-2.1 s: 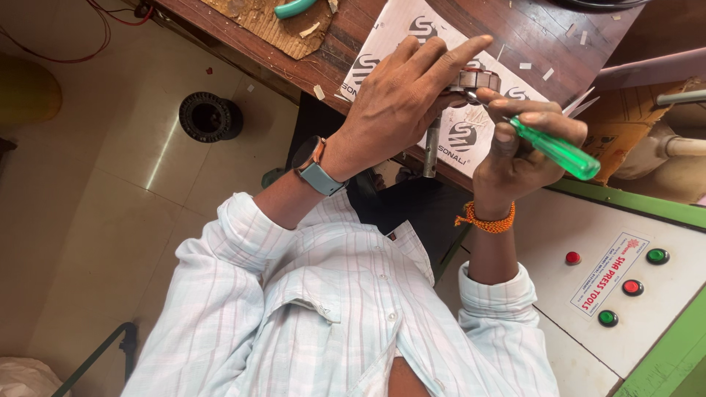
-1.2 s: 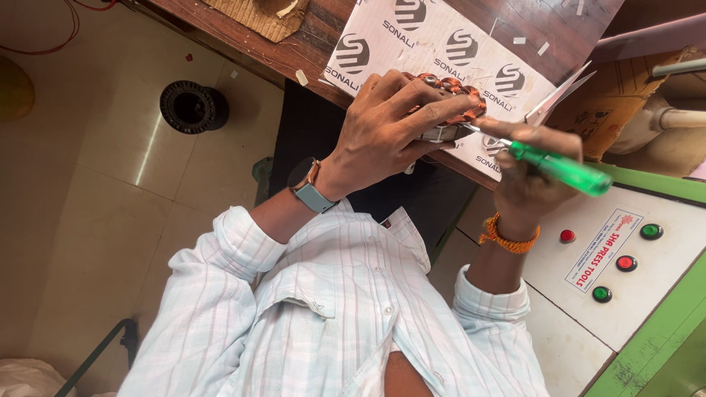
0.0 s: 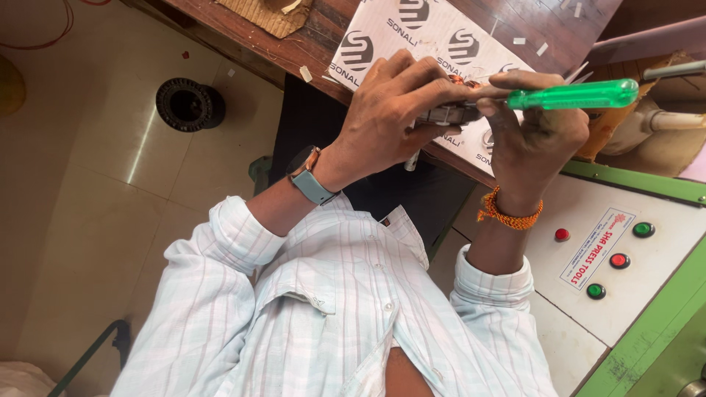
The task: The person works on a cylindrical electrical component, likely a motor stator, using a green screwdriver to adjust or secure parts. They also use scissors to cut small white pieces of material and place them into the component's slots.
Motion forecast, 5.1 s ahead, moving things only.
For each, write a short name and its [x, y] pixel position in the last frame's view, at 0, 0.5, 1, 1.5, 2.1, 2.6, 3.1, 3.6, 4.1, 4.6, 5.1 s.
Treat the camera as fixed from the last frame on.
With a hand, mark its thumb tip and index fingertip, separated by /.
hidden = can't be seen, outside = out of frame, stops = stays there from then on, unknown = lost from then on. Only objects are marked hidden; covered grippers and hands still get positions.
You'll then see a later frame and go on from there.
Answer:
motor stator with copper windings and shaft: [441, 108] [444, 101] [422, 69] [437, 74] [434, 65] [440, 54] [454, 57] [452, 51] [448, 81] stops
green-handled screwdriver: [548, 99] [556, 81] [577, 88] [566, 109] [470, 77] [496, 122] [564, 113] [584, 108] [580, 97] [567, 90] [553, 127]
left hand: [452, 131]/[471, 90] [458, 123]/[473, 77] [418, 88]/[426, 37] [432, 92]/[440, 28] [456, 125]/[463, 10] [423, 87]/[435, 27] [426, 80]/[461, 17] [440, 66]/[471, 13] [449, 98]/[470, 55] [454, 105]/[477, 53] [456, 103]/[482, 61]
right hand: [481, 96]/[504, 84] [484, 81]/[509, 69] [544, 88]/[535, 76] [539, 104]/[533, 87] [475, 90]/[467, 75] [492, 131]/[488, 115] [545, 113]/[544, 91] [557, 104]/[554, 85] [527, 88]/[544, 74] [504, 80]/[528, 69] [494, 96]/[514, 98]

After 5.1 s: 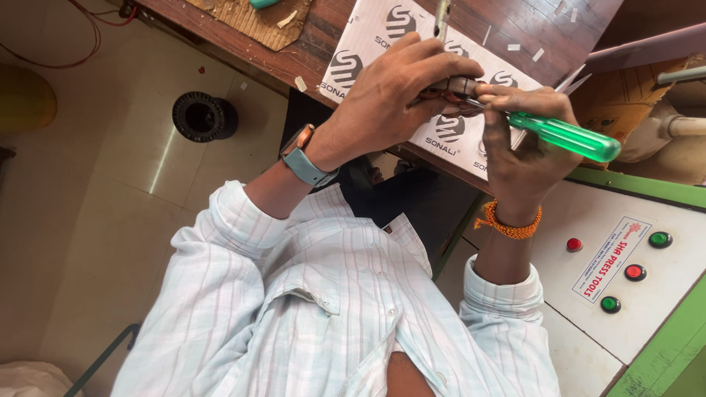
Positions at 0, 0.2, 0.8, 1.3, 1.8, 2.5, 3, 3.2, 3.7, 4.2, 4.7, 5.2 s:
motor stator with copper windings and shaft: [443, 90] [445, 86] [443, 67] [434, 90] [434, 97] [454, 94] [452, 89] [451, 89] [449, 87] [442, 85] stops
green-handled screwdriver: [543, 128] [549, 102] [590, 40] [566, 92] [558, 133] [556, 125] [557, 113] [564, 100] [521, 134] [551, 112] [530, 140] [540, 124]
left hand: [451, 108]/[473, 67] [451, 96]/[465, 56] [444, 81]/[433, 27] [419, 103]/[428, 64] [417, 111]/[424, 74] [458, 119]/[493, 66] [462, 111]/[479, 70] [463, 109]/[480, 69] [463, 107]/[473, 67] [453, 104]/[465, 66] stops
right hand: [485, 100]/[504, 101] [490, 87]/[510, 84] [540, 39]/[550, 27] [531, 86]/[537, 77] [512, 121]/[524, 111] [498, 109]/[513, 103] [499, 98]/[512, 94] [502, 91]/[520, 85] [478, 104]/[490, 108] [493, 94]/[511, 91] [484, 107]/[494, 110] [487, 102]/[500, 104]

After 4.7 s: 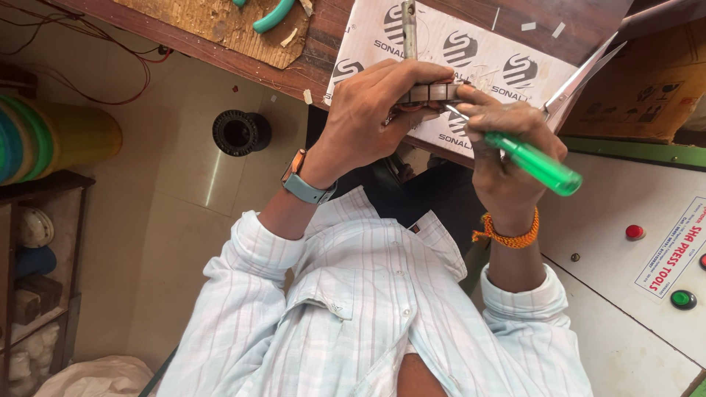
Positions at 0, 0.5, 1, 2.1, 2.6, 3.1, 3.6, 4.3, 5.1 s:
motor stator with copper windings and shaft: [424, 95] [423, 92] [425, 92] [424, 86] [422, 94] [425, 85] [434, 91] [436, 88] [423, 99]
green-handled screwdriver: [516, 151] [528, 131] [546, 117] [509, 139] [545, 36] outside stops
steel scissors: [554, 104] [554, 104] [554, 104] [554, 104] [554, 104] [554, 104] [554, 104] [554, 104] [538, 166]
left hand: [437, 112]/[449, 71] [437, 110]/[447, 72] [442, 110]/[446, 72] [440, 103]/[441, 60] [437, 107]/[438, 65] [436, 103]/[430, 16] [447, 107]/[454, 51] [438, 99]/[455, 57] [442, 81]/[443, 37]
right hand: [469, 115]/[480, 117] [473, 109]/[487, 109] [479, 102]/[501, 95] [455, 103]/[470, 101] [511, 53]/[517, 49] [446, 112]/[461, 77] [469, 100]/[464, 96] [462, 87]/[459, 94] [503, 179]/[511, 165]

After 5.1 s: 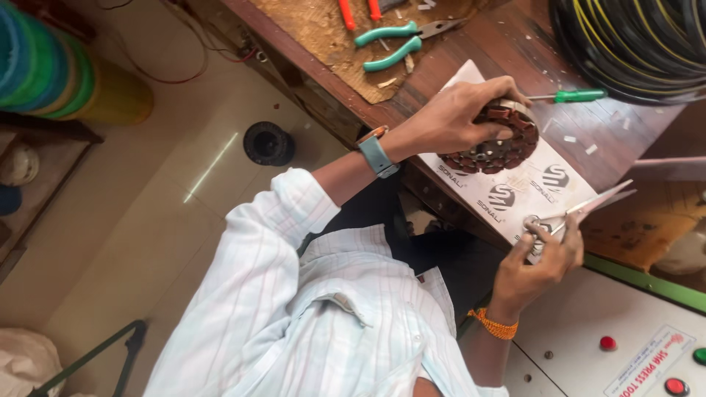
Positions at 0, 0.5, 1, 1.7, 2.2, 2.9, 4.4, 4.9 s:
motor stator with copper windings and shaft: [492, 139] [479, 150] [512, 133] stops
steel scissors: [574, 215] [564, 177] [603, 214] [601, 191] [597, 185] [587, 185] [587, 178] [583, 183]
left hand: [509, 132]/[523, 100] [508, 144]/[516, 109] [304, 101]/[306, 96] [357, 81]/[363, 85] [361, 64]/[369, 72] [357, 64]/[366, 75] [319, 66]/[333, 80] [355, 54]/[376, 61]
right hand: [527, 230]/[535, 222] [527, 201]/[537, 203] [571, 221]/[593, 230] [575, 216]/[585, 233] [567, 215]/[573, 227] [555, 218]/[563, 226] [563, 211]/[567, 222] [562, 208]/[565, 221]

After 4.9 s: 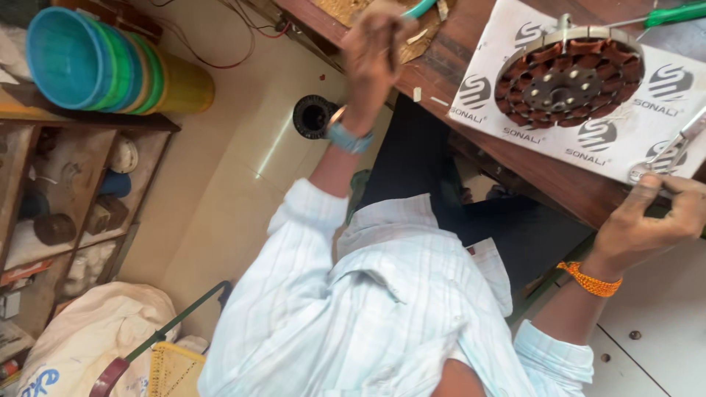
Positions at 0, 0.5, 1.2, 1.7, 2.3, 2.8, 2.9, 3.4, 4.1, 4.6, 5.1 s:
steel scissors: [682, 140] [682, 140] [682, 140] [682, 140] [682, 140] [682, 140] [682, 140] [665, 174] [561, 256] [536, 239] [543, 241]
small white insulation paper piece: hidden hidden [417, 33] [421, 68] [507, 201] [493, 202] [487, 195] [498, 182] [590, 220] [571, 203] [571, 204]
bunch of white insulation paper pieces: hidden [421, 48] [435, 52] stops
left hand: [372, 24]/[398, 27] [422, 7]/[439, 13] [420, 43]/[421, 15] [428, 63]/[428, 55] [501, 201]/[507, 194] [499, 205]/[501, 204] [498, 204]/[500, 203] [502, 179]/[505, 169] [596, 213]/[593, 210] [575, 194]/[570, 193] [576, 195]/[571, 193]
right hand: [646, 174]/[651, 188] [633, 178]/[637, 187] [633, 174]/[644, 181] [630, 188]/[632, 189] [507, 210]/[510, 198] [527, 219]/[536, 221] [591, 218]/[597, 224] [638, 203]/[663, 198] [526, 291]/[514, 252] [500, 286]/[495, 246] [505, 294]/[495, 250]

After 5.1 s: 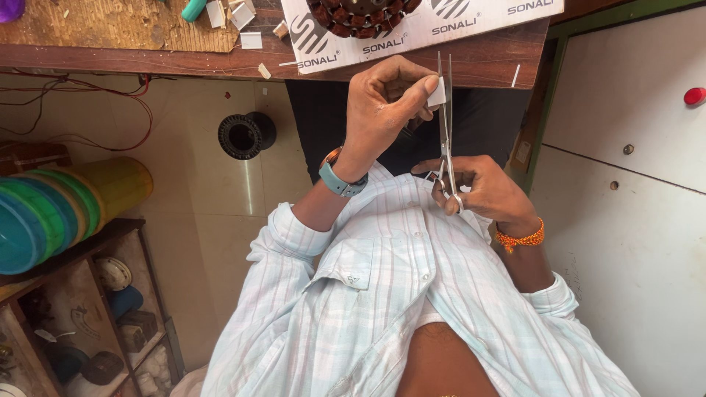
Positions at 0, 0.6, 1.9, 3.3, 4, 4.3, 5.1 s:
steel scissors: [446, 141] [450, 137] [515, 103] [434, 144] [432, 141] [428, 139] [540, 106]
small white insulation paper piece: [437, 93] [436, 92] [430, 144] [419, 104] [415, 100] [406, 100] [439, 114]
left hand: [432, 82]/[432, 81] [431, 82]/[434, 85] [424, 150]/[431, 136] [415, 95]/[419, 88] [410, 92]/[412, 91] [403, 90]/[406, 92] [432, 115]/[432, 101]
right hand: [438, 216]/[420, 174] [445, 204]/[428, 175] [436, 147]/[442, 130] [436, 218]/[416, 179] [433, 208]/[419, 175] [434, 202]/[420, 176] [445, 113]/[468, 92]

